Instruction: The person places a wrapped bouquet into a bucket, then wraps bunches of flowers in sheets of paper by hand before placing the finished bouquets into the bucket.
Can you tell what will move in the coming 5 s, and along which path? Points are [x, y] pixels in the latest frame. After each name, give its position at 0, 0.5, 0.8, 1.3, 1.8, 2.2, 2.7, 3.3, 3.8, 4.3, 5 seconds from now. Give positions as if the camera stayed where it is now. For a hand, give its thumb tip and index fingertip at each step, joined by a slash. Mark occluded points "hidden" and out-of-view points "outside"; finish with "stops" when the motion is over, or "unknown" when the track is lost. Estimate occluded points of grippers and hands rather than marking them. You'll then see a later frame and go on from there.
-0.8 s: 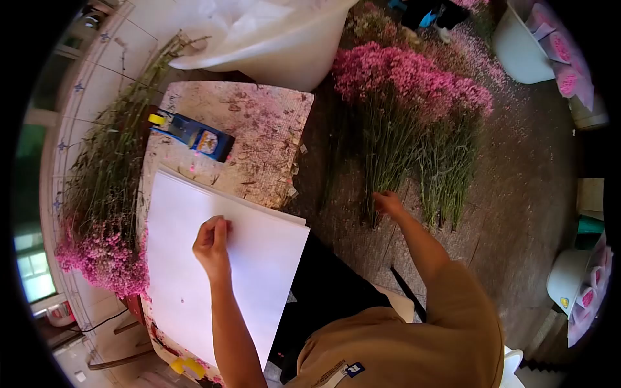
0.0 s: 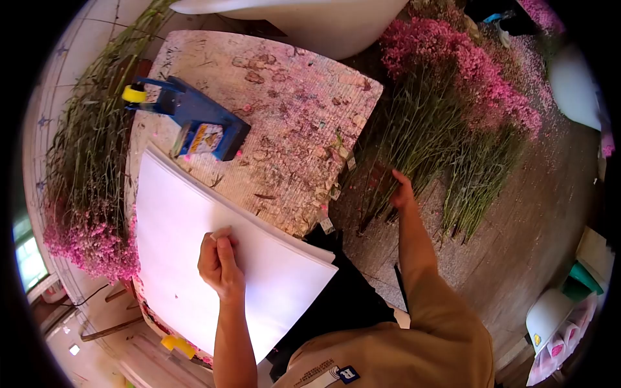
bunch of pink baby's breath: [419, 112] [502, 91] hidden hidden [177, 343] [181, 337] [177, 359] [175, 358] outside [196, 387] outside
single thin flower stem: hidden hidden hidden hidden [234, 358] [250, 331] outside [294, 359] hidden hidden hidden
left hand: [221, 237]/[231, 231] [242, 288]/[244, 283] [254, 350]/[253, 347] outside [189, 345]/[165, 339] [191, 332]/[169, 324] outside [294, 376]/[291, 373] [217, 376]/[208, 347] [251, 377]/[247, 354] [235, 384]/[238, 353]
right hand: [394, 168]/[383, 163] [531, 78]/[516, 64] unknown

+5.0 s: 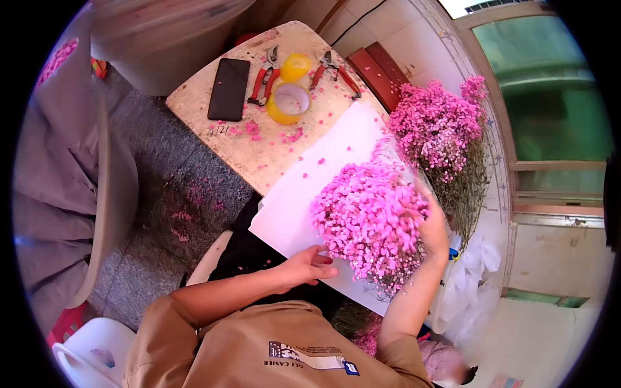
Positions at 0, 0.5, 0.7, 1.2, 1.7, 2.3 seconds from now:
bunch of pink baby's breath: [374, 223] [364, 233] [363, 236] [375, 231] [404, 252] [404, 275]
left hand: [340, 270]/[329, 250] [360, 283]/[351, 243] [367, 287]/[361, 252] [365, 266]/[355, 247] [350, 255]/[353, 241] [383, 245]/[393, 245]
right hand: [411, 216]/[415, 183] [413, 195]/[393, 202] [373, 193]/[363, 199] [430, 254]/[453, 220] [352, 277]/[385, 248] [364, 310]/[382, 295]

